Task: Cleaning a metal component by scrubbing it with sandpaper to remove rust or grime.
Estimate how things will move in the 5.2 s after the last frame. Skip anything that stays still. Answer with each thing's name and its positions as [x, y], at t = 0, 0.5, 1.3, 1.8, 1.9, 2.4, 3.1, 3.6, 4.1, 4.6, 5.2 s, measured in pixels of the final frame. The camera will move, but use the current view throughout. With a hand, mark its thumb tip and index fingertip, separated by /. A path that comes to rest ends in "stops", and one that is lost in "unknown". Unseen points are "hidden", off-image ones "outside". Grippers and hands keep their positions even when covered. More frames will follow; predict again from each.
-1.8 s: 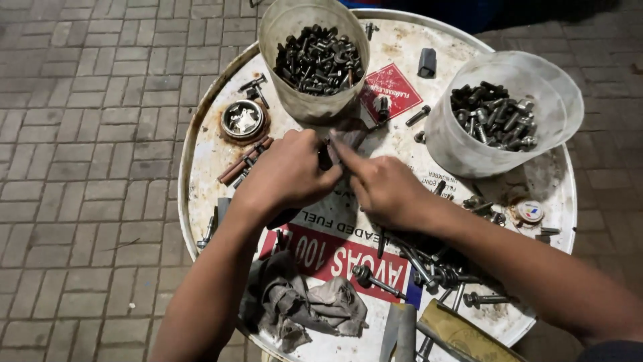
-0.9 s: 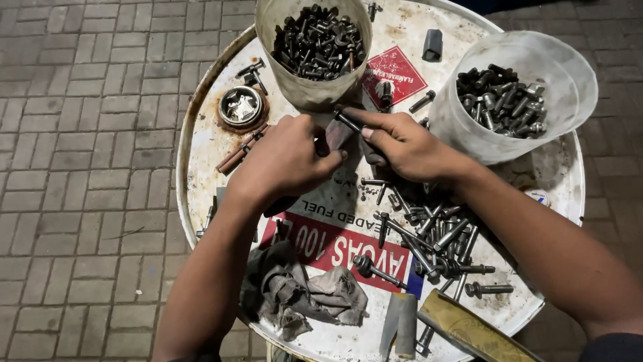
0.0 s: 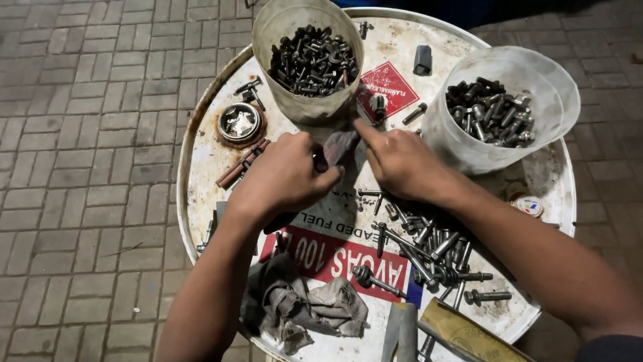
left hand: [341, 180]/[326, 185] [337, 183]/[321, 192] [342, 182]/[328, 187] [342, 184]/[324, 192] [341, 186]/[322, 194] [339, 179]/[319, 188] [342, 181]/[330, 179] [343, 182]/[322, 194] stops
right hand: [371, 157]/[354, 133] [369, 160]/[348, 128] [368, 160]/[344, 126] [356, 173]/[332, 142] [355, 170]/[329, 134] [355, 173]/[334, 143] [361, 162]/[344, 135] [353, 177]/[335, 147] [352, 168]/[333, 141] [361, 158]/[341, 131] [351, 172]/[332, 139]

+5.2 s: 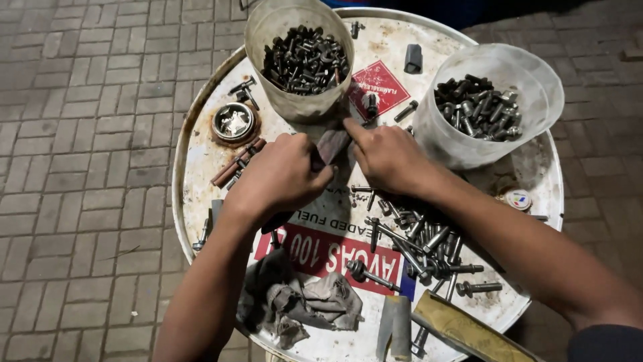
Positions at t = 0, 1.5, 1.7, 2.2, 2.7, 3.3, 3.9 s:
dark metal bolt: hidden [338, 134] [339, 133] [333, 143] [328, 151] hidden hidden
worn reddish-grey sandpaper roll: [333, 145] [332, 149] [333, 148] [335, 142] [344, 136] [333, 145] [334, 141]
left hand: [333, 172]/[313, 188] [331, 172]/[317, 176] [332, 170]/[318, 172] [334, 175]/[320, 178] [331, 174]/[313, 175] [335, 176]/[317, 179] [332, 178]/[315, 181]
right hand: [344, 165]/[325, 133] [358, 155]/[333, 127] [360, 154]/[330, 130] [361, 163]/[337, 126] [347, 169]/[330, 136] [358, 161]/[344, 130] [355, 162]/[336, 125]

